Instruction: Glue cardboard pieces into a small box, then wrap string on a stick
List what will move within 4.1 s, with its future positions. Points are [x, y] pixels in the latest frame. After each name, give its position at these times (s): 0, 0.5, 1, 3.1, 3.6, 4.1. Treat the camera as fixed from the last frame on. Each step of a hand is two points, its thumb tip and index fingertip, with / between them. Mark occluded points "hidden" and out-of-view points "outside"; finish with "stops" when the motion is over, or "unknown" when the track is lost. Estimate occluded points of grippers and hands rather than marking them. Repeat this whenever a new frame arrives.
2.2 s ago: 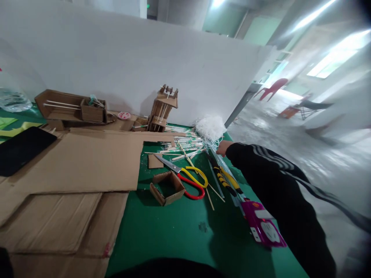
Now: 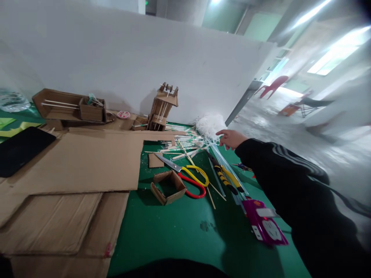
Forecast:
right hand: [221, 141]/[215, 136] [212, 149]/[212, 147] [213, 138]/[216, 139] [199, 138]/[200, 135] [201, 139]/[202, 136] [201, 141]/[203, 140]

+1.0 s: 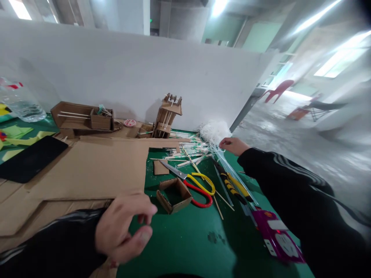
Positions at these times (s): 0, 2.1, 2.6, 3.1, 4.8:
right hand: [218, 146]/[221, 146] [203, 145]/[205, 143] [205, 146]/[207, 143] [205, 148]/[208, 148] [213, 174]/[208, 175]

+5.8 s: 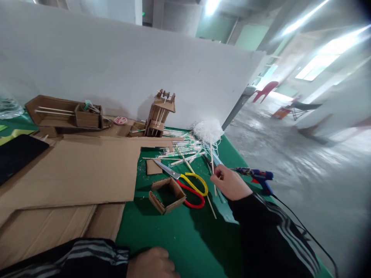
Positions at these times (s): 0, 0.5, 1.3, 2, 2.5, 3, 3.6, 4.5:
wooden stick: [213, 170] [233, 171] [231, 171] [238, 165] [238, 164] [214, 165] [201, 158] hidden
left hand: outside outside outside outside outside outside outside outside/[183, 269]
right hand: [212, 176]/[216, 178] [219, 161]/[211, 168] [229, 155]/[213, 167] [229, 156]/[210, 170] [228, 158]/[208, 171] [204, 166]/[200, 174] [200, 168]/[195, 175] [208, 131]/[214, 128]

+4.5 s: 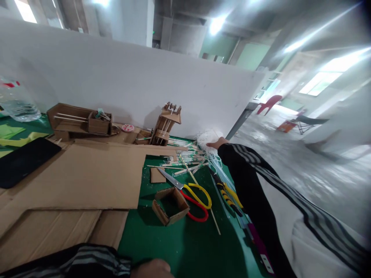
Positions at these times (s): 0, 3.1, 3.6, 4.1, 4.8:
right hand: [211, 142]/[218, 140] [216, 139]/[216, 138] [209, 147]/[211, 146] unknown

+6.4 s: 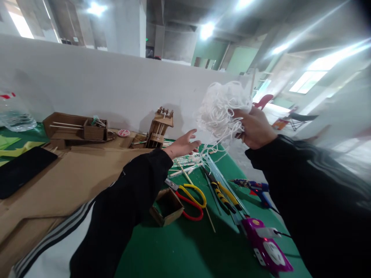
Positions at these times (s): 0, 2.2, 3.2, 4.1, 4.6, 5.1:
wooden stick: hidden hidden hidden [195, 164] [193, 157] [172, 158]
bundle of white string: [224, 110] [231, 134] [206, 144] [208, 148] stops
length of white string: hidden hidden [124, 184] [152, 164] [157, 161] [137, 177]
right hand: [225, 108]/[230, 114] [234, 129]/[238, 131] [208, 144]/[214, 138] [183, 181]/[180, 186] [182, 169]/[179, 172] [169, 170]/[169, 172]

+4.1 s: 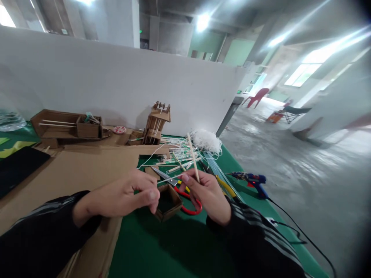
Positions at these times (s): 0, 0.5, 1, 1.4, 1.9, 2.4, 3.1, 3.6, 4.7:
wooden stick: [194, 158] [191, 151] [170, 153] [161, 161] [165, 169] [165, 172] [166, 179] [165, 175] [165, 183]
length of white string: [150, 160] [154, 157] [134, 174] [113, 165] [153, 156] [155, 155] [155, 155] [152, 158] [150, 161]
left hand: [160, 190]/[154, 212] [139, 162]/[135, 155] [134, 159]/[127, 164] [162, 172]/[164, 177] [148, 159]/[153, 163] [153, 162]/[158, 166] [152, 165]/[155, 166] [157, 171]/[152, 173] [156, 176]/[145, 185]
right hand: [182, 176]/[179, 181] [181, 163]/[177, 167] [167, 165]/[168, 167] [161, 175]/[158, 175] [173, 181]/[167, 183] [175, 182]/[164, 177] [172, 188]/[170, 190] [178, 183]/[173, 180] [176, 189]/[172, 183]

